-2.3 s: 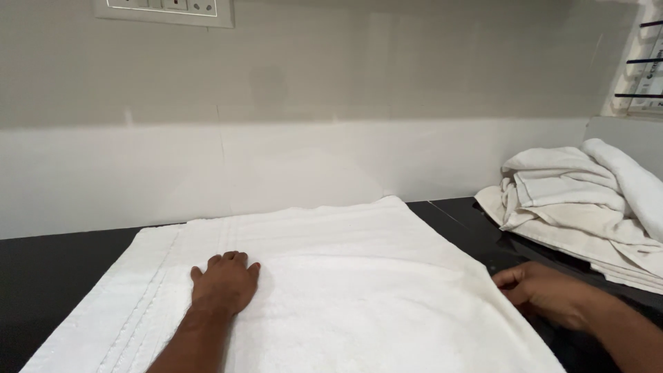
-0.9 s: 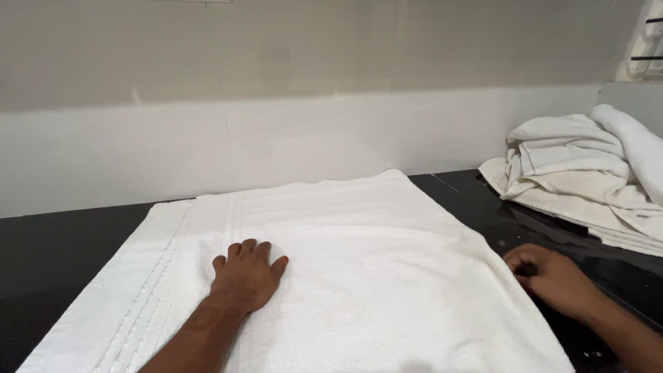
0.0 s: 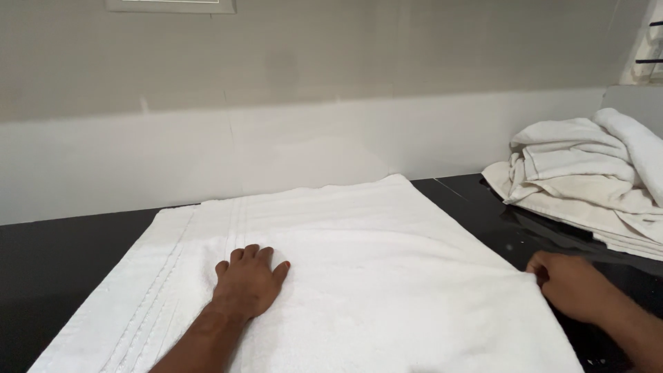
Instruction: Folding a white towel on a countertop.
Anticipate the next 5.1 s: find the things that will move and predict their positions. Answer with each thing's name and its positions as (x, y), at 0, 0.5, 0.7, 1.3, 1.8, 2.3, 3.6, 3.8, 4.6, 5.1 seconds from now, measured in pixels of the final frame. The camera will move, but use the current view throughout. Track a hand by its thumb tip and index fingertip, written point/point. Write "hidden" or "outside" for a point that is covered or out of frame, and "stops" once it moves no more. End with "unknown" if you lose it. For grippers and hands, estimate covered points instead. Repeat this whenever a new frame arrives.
white towel with stitched border: (326, 282) (320, 277) (320, 277) (320, 277) (326, 281) (326, 292) (334, 292) (333, 285) (348, 277) (343, 279)
left hand: (285, 266)/(266, 255) (283, 269)/(264, 254) (284, 274)/(263, 255) (290, 275)/(257, 256) (271, 274)/(249, 263) (270, 274)/(249, 265) (313, 270)/(299, 257) (450, 281)/(436, 280) (475, 269)/(480, 284) (488, 279)/(487, 289)
right hand: (541, 283)/(532, 274) (514, 259)/(518, 261) (436, 237)/(440, 216) (436, 247)/(444, 231) (538, 258)/(536, 264) (513, 299)/(504, 280) (553, 301)/(539, 292) (531, 309)/(516, 283) (530, 303)/(529, 292) (536, 295)/(541, 295)

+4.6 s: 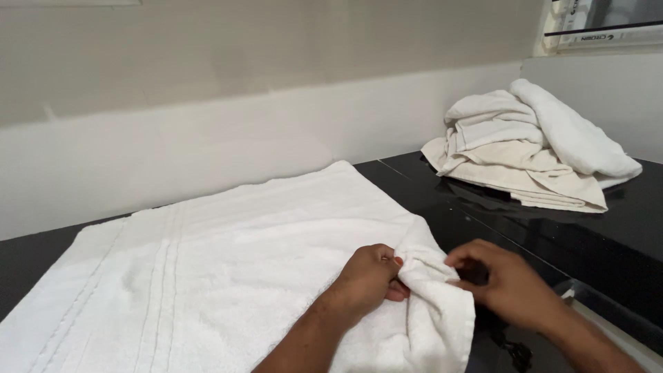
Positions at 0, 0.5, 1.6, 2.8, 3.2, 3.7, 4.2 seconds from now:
white towel with stitched border: (264, 285) (262, 287) (272, 283) (279, 280) (274, 284) (271, 272) (271, 272)
left hand: (401, 257)/(408, 270) (412, 266)/(414, 275) (436, 301)/(413, 284) (438, 297)/(415, 281) (441, 308)/(419, 284) (359, 309)/(327, 275) (246, 278)/(228, 262)
right hand: (456, 284)/(455, 272) (465, 273)/(470, 272) (503, 303)/(498, 283) (557, 314)/(548, 301) (574, 343)/(567, 329) (432, 292)/(434, 260) (355, 252)/(360, 231)

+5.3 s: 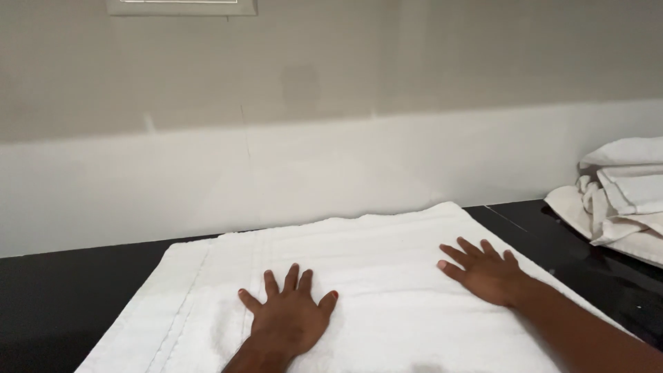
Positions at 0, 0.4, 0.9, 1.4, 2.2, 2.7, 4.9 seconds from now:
white towel with stitched border: (357, 306) (357, 306) (357, 306) (357, 306) (325, 286) (326, 286) (293, 282)
left hand: (331, 296)/(304, 274) (343, 291)/(315, 269) (347, 292)/(318, 272) (219, 300)/(203, 282) (232, 315)/(195, 319) (228, 312)/(199, 321) unknown
right hand: (439, 266)/(444, 247) (453, 267)/(456, 245) (465, 272)/(463, 248) (447, 258)/(454, 241) (229, 255)/(241, 254) (224, 254)/(229, 249) (229, 161)/(230, 138)

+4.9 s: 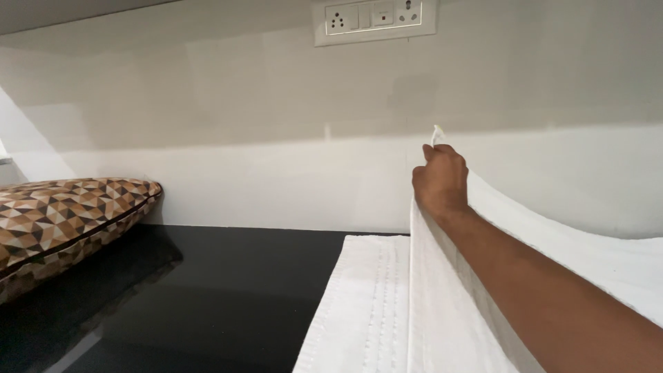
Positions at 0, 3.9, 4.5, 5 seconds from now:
white towel with stitched border: (492, 306) (445, 308) (441, 312) (440, 310)
right hand: (427, 169)/(428, 147) (348, 226)/(346, 228) (355, 221)/(355, 220) (349, 225)/(353, 221)

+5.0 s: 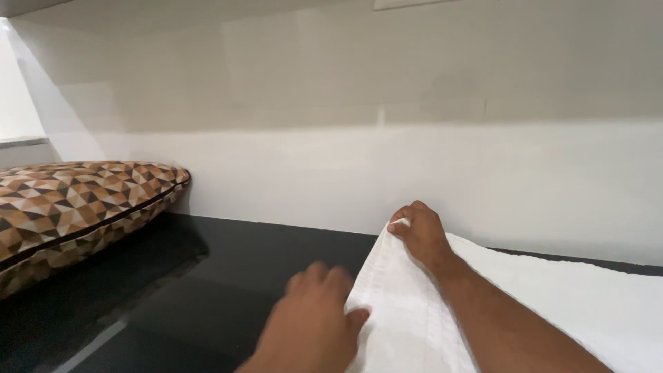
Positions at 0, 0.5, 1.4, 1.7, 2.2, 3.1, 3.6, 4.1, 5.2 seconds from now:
white towel with stitched border: (487, 326) (463, 318) (457, 321) (451, 322) (453, 325) (460, 331) (479, 334) (502, 345) outside
left hand: (364, 319)/(343, 295) (395, 263)/(373, 259) (377, 246)/(367, 247) (383, 243)/(376, 246) (370, 254)/(369, 253) (371, 270)/(374, 264) (374, 263)/(378, 253) (410, 242)/(410, 240) (473, 295)/(486, 274)
right hand: (390, 228)/(394, 223) (389, 230)/(390, 228) (399, 220)/(398, 215) (409, 206)/(411, 204) (401, 210)/(401, 202) (401, 232)/(398, 230) (414, 235)/(416, 226) (452, 217)/(468, 207) (556, 266)/(534, 258)

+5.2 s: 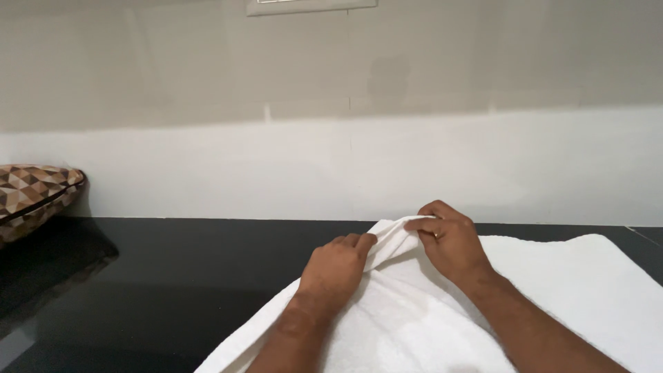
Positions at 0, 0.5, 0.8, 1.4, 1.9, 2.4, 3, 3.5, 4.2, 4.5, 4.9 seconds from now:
white towel with stitched border: (440, 316) (441, 320) (441, 323) (436, 322) (433, 318) (438, 321) (448, 322) (447, 323) (441, 321) (433, 302) (437, 311)
left hand: (358, 260)/(370, 242) (359, 261)/(362, 253) (363, 263)/(365, 256) (366, 271)/(372, 262) (342, 280)/(339, 260) (342, 273)/(342, 258) (348, 265)/(353, 244) (358, 291)/(343, 255) (331, 241)/(329, 235) (324, 200)/(329, 193) (350, 249)/(354, 244)
right hand: (419, 231)/(404, 227) (419, 233)/(408, 233) (393, 248)/(386, 241) (397, 250)/(391, 252) (404, 233)/(380, 230) (421, 224)/(392, 219) (430, 217)/(413, 213) (431, 215)/(415, 212) (431, 211)/(416, 210) (440, 197)/(429, 196) (457, 227)/(448, 231)

